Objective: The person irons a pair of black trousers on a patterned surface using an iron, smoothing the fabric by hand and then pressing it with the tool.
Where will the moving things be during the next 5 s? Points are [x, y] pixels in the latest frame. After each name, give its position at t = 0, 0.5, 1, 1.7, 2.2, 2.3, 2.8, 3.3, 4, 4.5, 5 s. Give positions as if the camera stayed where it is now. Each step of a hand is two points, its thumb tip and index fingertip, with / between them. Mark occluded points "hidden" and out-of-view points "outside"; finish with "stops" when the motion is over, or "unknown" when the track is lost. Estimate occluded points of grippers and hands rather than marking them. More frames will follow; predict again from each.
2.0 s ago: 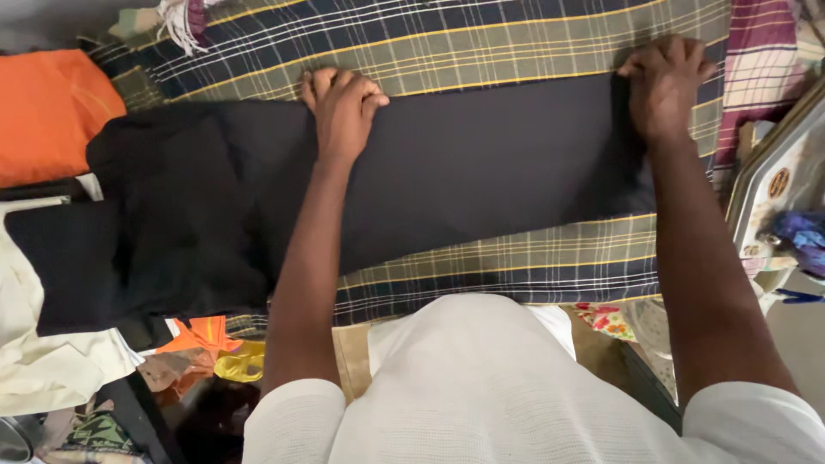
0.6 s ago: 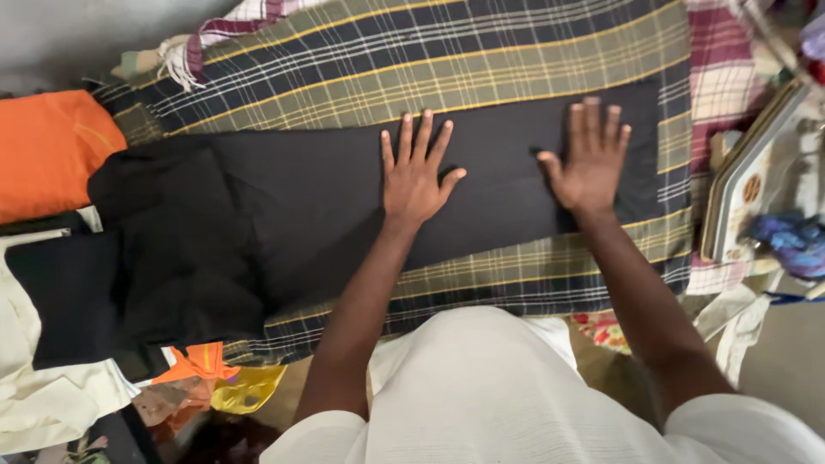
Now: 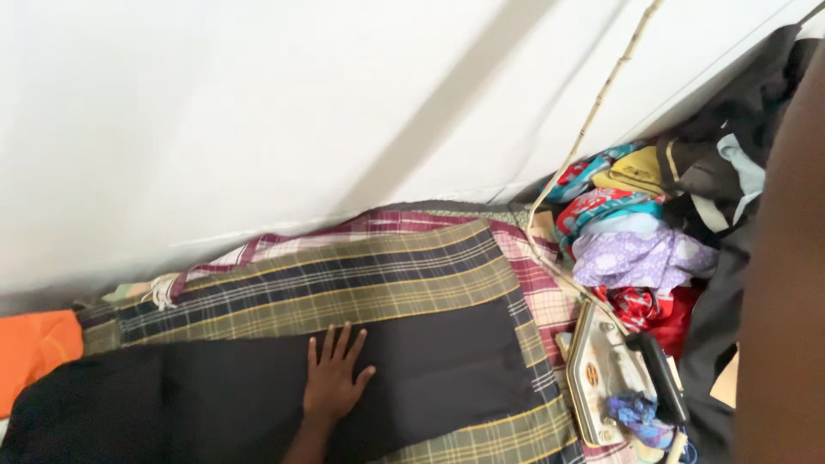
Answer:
black trousers: [271, 393] [271, 393] [271, 393] [271, 393] [271, 393] [248, 365] [266, 347] [273, 328] [258, 354] [267, 345] [267, 345]
left hand: [375, 368]/[362, 331] [403, 287]/[391, 250] [336, 331]/[314, 302] [288, 399]/[265, 372] outside outside outside outside outside/[191, 459] [271, 441]/[263, 416] [248, 340]/[235, 322]

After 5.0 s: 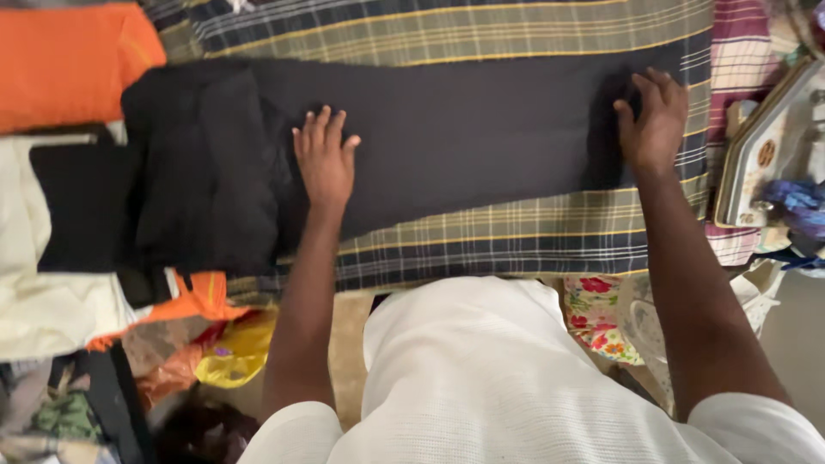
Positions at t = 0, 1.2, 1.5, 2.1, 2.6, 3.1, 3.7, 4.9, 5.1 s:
black trousers: [374, 148] [355, 155] [358, 156] [355, 159] [354, 168] stops
left hand: [356, 138]/[340, 114] [320, 77]/[304, 60] [293, 66]/[288, 65] [258, 68]/[239, 59] [220, 67]/[212, 75] [396, 128]/[384, 101] [440, 132]/[420, 88] [404, 134]/[378, 90] [443, 147]/[421, 105]
right hand: [616, 109]/[637, 80] [617, 65]/[631, 49] [649, 61]/[652, 61] [657, 67]/[676, 56] [666, 71]/[679, 64] [664, 56]/[687, 43] [575, 77]/[616, 36] [532, 107]/[580, 53] [461, 160]/[484, 106]

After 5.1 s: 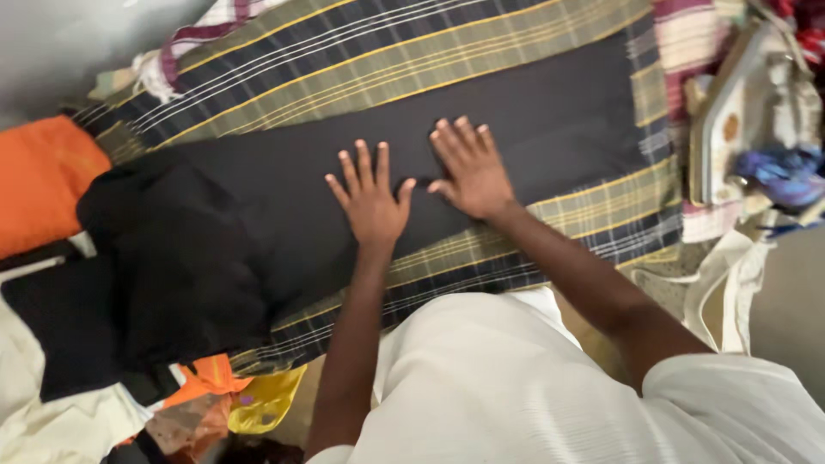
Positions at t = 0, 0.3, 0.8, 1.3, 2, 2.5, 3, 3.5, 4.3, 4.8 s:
black trousers: [335, 206] [335, 206] [335, 206] [335, 206] [335, 206] [335, 206] [335, 206] [335, 206] [336, 219] [340, 234]
metal iron with black handle: [754, 122] [754, 122] [773, 114] [757, 146] [561, 56] [627, 127] [642, 32] [616, 138] [590, 120] [546, 153]
left hand: [414, 180]/[382, 145] [415, 180]/[382, 146] [433, 183]/[397, 150] [445, 189]/[408, 158] [438, 184]/[401, 153] [367, 181]/[330, 161] [370, 177]/[331, 156] [354, 260]/[333, 250] [291, 334]/[283, 329] [271, 349]/[265, 343]
right hand: [435, 188]/[444, 131] [565, 116]/[596, 71] outside [792, 143]/[798, 141] [583, 27]/[583, 21] [660, 115]/[662, 109] [684, 2]/outside [662, 134]/[631, 107] [626, 110]/[624, 86] [577, 147]/[567, 123]

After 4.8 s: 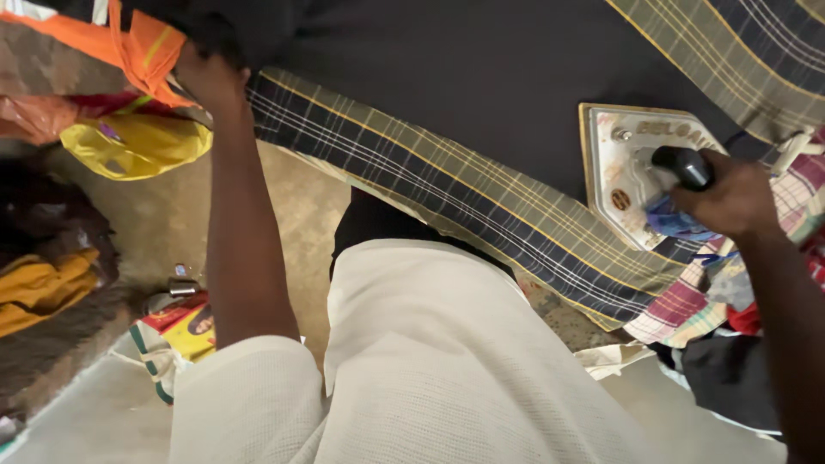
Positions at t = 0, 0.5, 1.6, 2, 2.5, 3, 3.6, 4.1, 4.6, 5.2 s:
black trousers: [387, 39] [400, 42] outside outside outside [385, 20] [376, 19] [369, 19] outside [384, 28]
metal iron with black handle: [651, 171] [551, 143] [394, 76] [371, 66] [562, 114] [561, 127] outside outside [520, 116] [532, 123]
left hand: [219, 44]/[218, 30] [217, 50]/[205, 36] [223, 44]/[221, 44] [209, 51]/[196, 35] outside outside unknown
right hand: [673, 194]/[687, 169] [566, 166]/[574, 140] [397, 92]/[398, 64] [372, 87]/[374, 63] [574, 139]/[582, 124] [564, 163]/[582, 146] outside outside [516, 144]/[537, 133] [531, 152]/[549, 144]

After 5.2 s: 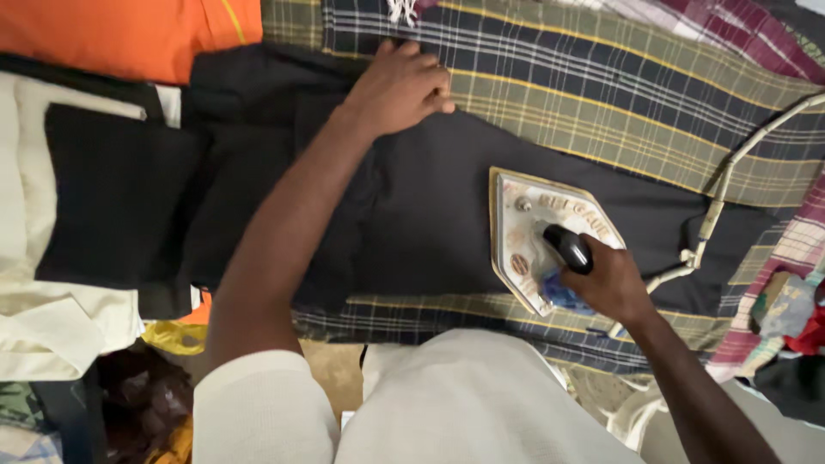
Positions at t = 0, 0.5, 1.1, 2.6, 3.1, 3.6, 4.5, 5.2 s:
black trousers: [393, 193] [388, 183] [399, 180] [396, 164] [396, 164] [396, 164] [396, 164] [425, 147]
metal iron with black handle: [554, 238] [546, 219] [572, 241] [779, 283] [797, 334] [796, 312] hidden [760, 319]
left hand: [450, 112]/[429, 99] [469, 96]/[454, 94] [463, 108]/[451, 95] [518, 231]/[508, 188] [515, 226]/[504, 184] [502, 232]/[493, 194] [248, 315]/[241, 304] [72, 181]/[0, 203]
right hand: [564, 269]/[576, 251] [555, 244]/[567, 222] [586, 268]/[593, 241] [814, 305]/[809, 300] outside outside [698, 227]/[703, 226] [646, 262]/[651, 261]

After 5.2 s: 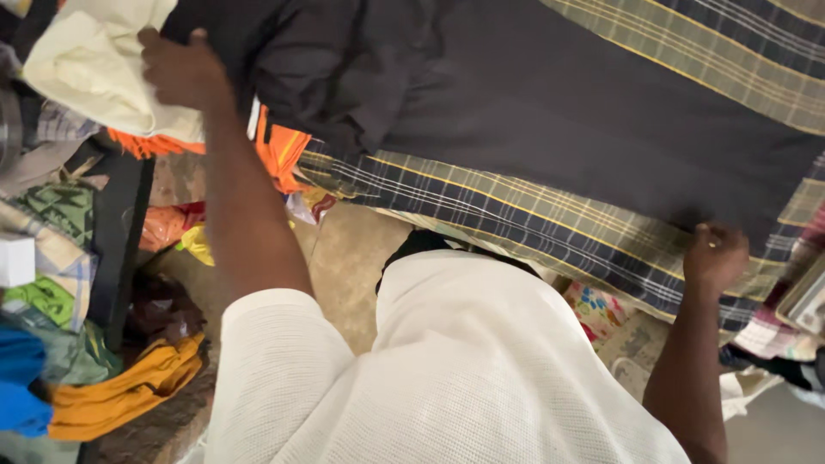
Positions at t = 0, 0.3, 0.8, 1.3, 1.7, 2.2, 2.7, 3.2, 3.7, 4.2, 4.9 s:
black trousers: [483, 84] [482, 85] [529, 93] [530, 106] [519, 117] [536, 123] [488, 191] [548, 129] [554, 109] [556, 103] [547, 89]
left hand: [203, 37]/[154, 37] [194, 34]/[153, 35] [663, 166]/[695, 124] [321, 113]/[321, 109] [287, 104]/[287, 110] [276, 89]/[278, 70] outside outside [310, 123]/[309, 123] [328, 110]/[320, 106] [330, 115]/[321, 113]
right hand: [703, 227]/[709, 227] [698, 245]/[702, 246] [719, 170]/[727, 146] [662, 189]/[691, 193] [758, 245]/[795, 262] outside outside outside [795, 235]/[816, 247] [796, 191]/[822, 192] [561, 121]/[591, 110]

